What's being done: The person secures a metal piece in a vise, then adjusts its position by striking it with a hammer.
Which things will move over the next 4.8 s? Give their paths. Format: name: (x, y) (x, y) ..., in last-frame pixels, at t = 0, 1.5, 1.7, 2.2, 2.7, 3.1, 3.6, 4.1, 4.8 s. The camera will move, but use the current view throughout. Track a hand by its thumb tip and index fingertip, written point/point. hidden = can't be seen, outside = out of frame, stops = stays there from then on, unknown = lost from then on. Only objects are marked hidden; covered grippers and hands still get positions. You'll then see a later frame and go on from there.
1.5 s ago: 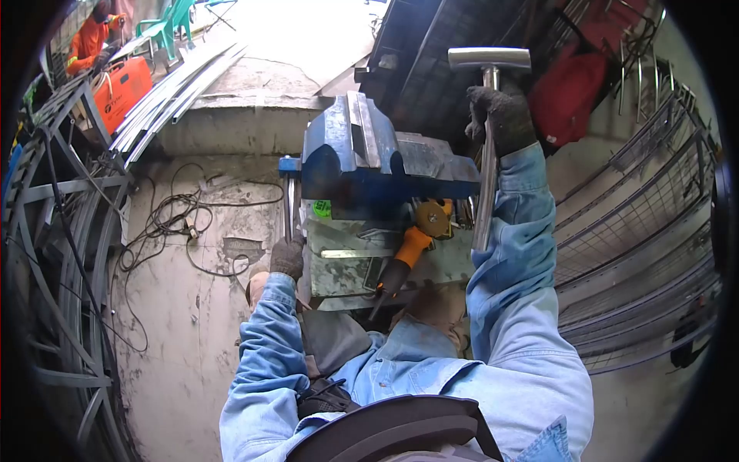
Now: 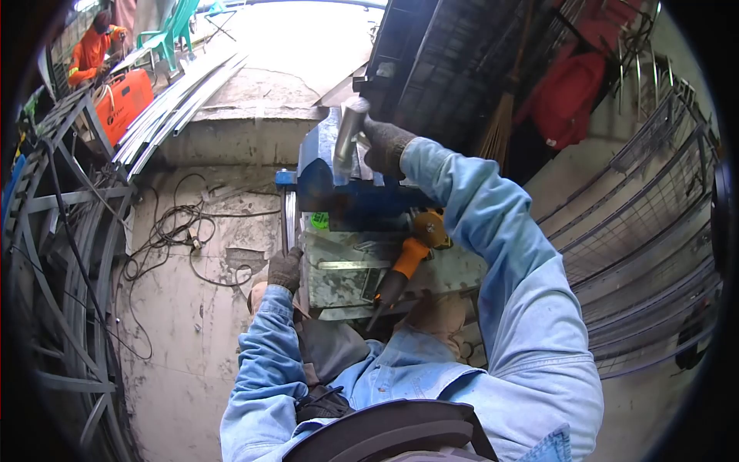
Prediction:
steel T-shaped hammer: (356, 139) (405, 115) (414, 144) (391, 122) (375, 113) (376, 79) (353, 137) (377, 84) (360, 118)
right hand: (384, 138)/(368, 124) (393, 103)/(392, 108) (403, 129)/(405, 140) (385, 130)/(386, 128) (368, 131)/(368, 120) (370, 111)/(364, 101) (358, 140)/(365, 132) (370, 104)/(371, 103) (362, 120)/(366, 116)

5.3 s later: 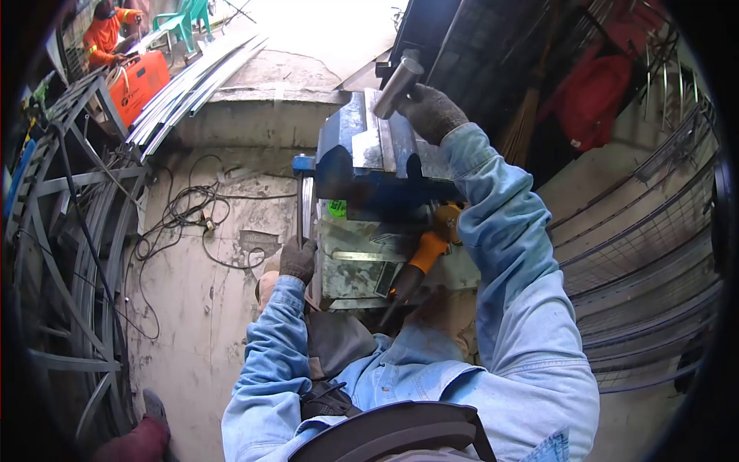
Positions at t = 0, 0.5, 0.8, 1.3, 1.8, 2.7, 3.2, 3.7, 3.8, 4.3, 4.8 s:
steel T-shaped hammer: (400, 89) (394, 117) (393, 123) (413, 105) (395, 130) (390, 121) (404, 101) (388, 117) (393, 99) (389, 104) (399, 80)
right hand: (389, 105)/(396, 103) (396, 124)/(401, 119) (401, 136)/(403, 126) (405, 139)/(402, 128) (401, 143)/(407, 134) (396, 123)/(400, 118) (396, 127)/(397, 118) (391, 125)/(392, 117) (392, 116)/(393, 112) (390, 112)/(394, 107) (395, 94)/(392, 95)

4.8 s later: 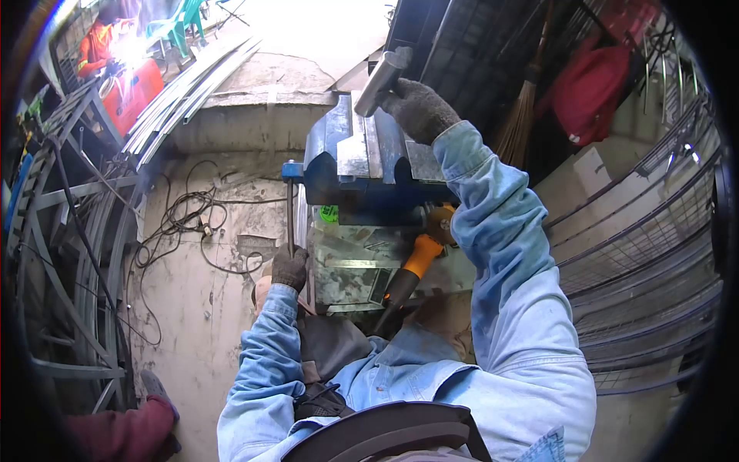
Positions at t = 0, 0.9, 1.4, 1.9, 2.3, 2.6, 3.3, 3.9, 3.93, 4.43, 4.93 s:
steel T-shaped hammer: (382, 83) (384, 82) (379, 122) (483, 273) (480, 293) (474, 284) (477, 125) (376, 90) (373, 100) (377, 95) (379, 93)
left hand: (304, 250)/(300, 253) (304, 250)/(301, 252) (304, 249)/(300, 251) (302, 248)/(299, 251) (302, 248)/(299, 254) (304, 249)/(300, 254) (297, 230)/(291, 233) stops
right hand: (378, 97)/(376, 98) (380, 103)/(380, 100) (381, 134)/(388, 128) (476, 277)/(475, 275) (476, 281)/(475, 284) (470, 276)/(468, 280) (476, 135)/(472, 135) (375, 106)/(390, 100) (374, 110)/(389, 105) (373, 113)/(384, 103) (376, 108)/(385, 103)

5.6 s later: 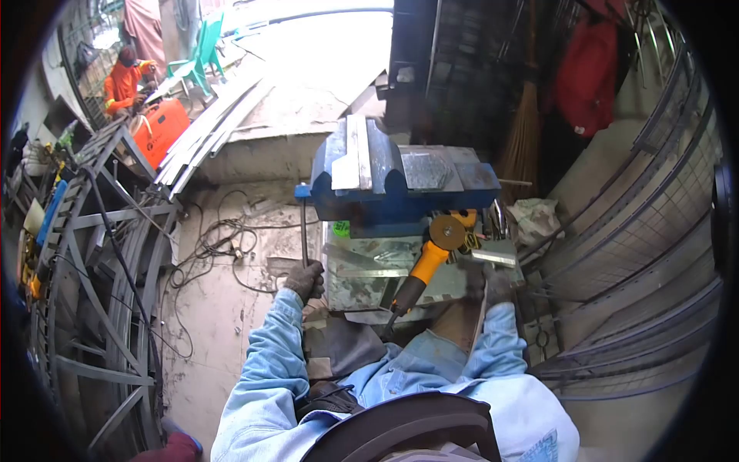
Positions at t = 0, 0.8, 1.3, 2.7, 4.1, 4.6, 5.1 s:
steel T-shaped hammer: (491, 271) (481, 298) (485, 286) hidden (489, 275) stops
bent sheet metal piece: (346, 171) (346, 171) (346, 171) (344, 174) (428, 306) (453, 302) (440, 305)
vise handle rod: (304, 237) (294, 174) (308, 236) (308, 239) (317, 218) stops
thin metal ruler: (367, 274) (367, 274) (367, 274) (367, 274) (367, 274) (367, 274) (386, 271)
left hand: (320, 263)/(319, 266) (261, 158)/(251, 145) (295, 211)/(296, 216) (322, 242)/(307, 231) (423, 332)/(424, 315) (435, 319)/(434, 298) (379, 276)/(379, 266)
right hand: (482, 262)/(480, 266) (476, 298)/(477, 295) (468, 308)/(481, 293) (344, 201)/(330, 155) (426, 324)/(435, 278) (481, 301)/(450, 281) (469, 299)/(435, 286)

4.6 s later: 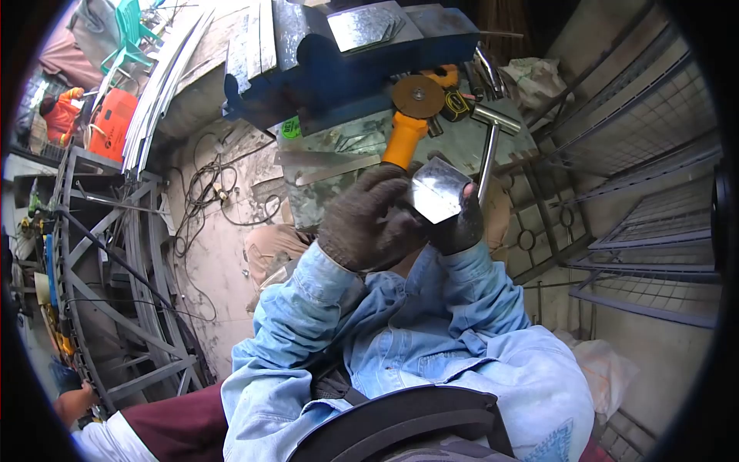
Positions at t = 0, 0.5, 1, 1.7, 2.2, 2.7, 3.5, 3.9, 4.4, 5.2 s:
bent sheet metal piece: (439, 191) (429, 195) (429, 196) (436, 199) (432, 199) (413, 196) (425, 213) (418, 201) (424, 203) (423, 206)
steel try square: (341, 169) (341, 169) (341, 169) (358, 206) (332, 192) (346, 159) (368, 141) (368, 126) (376, 128) (370, 123)
thin metal ruler: (335, 169) (349, 165) (320, 132) (327, 149) stops
left hand: (412, 222)/(406, 191) (342, 173)/(340, 160) (315, 154)/(307, 139) (357, 203)/(349, 193) (356, 234)/(347, 218) (407, 223)/(411, 202) (412, 226)/(415, 203) (415, 217)/(423, 193) (416, 217)/(419, 197) (397, 211)/(409, 188)
right hand: (480, 186)/(430, 160) (463, 183)/(414, 170) (461, 186)/(417, 172) (469, 179)/(432, 171) (464, 183)/(427, 176) (417, 172)/(406, 147) (427, 168)/(409, 157) (414, 162)/(405, 150) (402, 173)/(410, 156) (430, 163)/(410, 152)

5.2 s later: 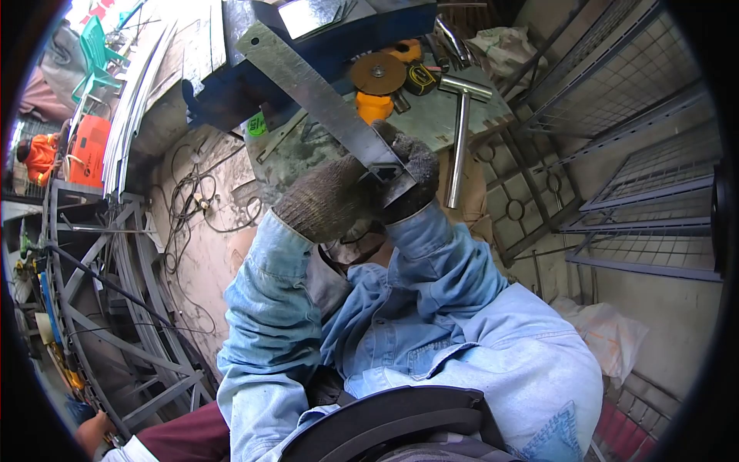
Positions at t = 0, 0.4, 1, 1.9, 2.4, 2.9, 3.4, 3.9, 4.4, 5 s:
bent sheet metal piece: (397, 185) (386, 180) (391, 189) (386, 197) (388, 196) (405, 162) (408, 159) (402, 168) (410, 172) (368, 182)
steel try square: (323, 104) (300, 110) (320, 105) (308, 115) (310, 125) (292, 156) (284, 161) (258, 164) stops
bent sheet metal piece: (323, 131) (323, 131) (323, 131) (323, 131) (323, 131) (323, 131) (323, 131) (350, 146) (385, 166) (349, 177)
left hand: (365, 192)/(376, 166) (365, 194)/(372, 182) (372, 184)/(375, 166) (358, 190)/(367, 164) (366, 190)/(368, 172) (347, 195)/(350, 187) (320, 165)/(308, 168) (329, 130)/(323, 121) (382, 198)/(385, 177) (367, 229)/(336, 148)
right hand: (395, 138)/(374, 130) (384, 145)/(377, 128) (363, 165)/(366, 139) (347, 181)/(356, 148) (352, 185)/(356, 151) (403, 142)/(384, 135) (424, 132)/(389, 124) (422, 138)/(385, 130) (360, 177)/(355, 148) (372, 152)/(333, 148)

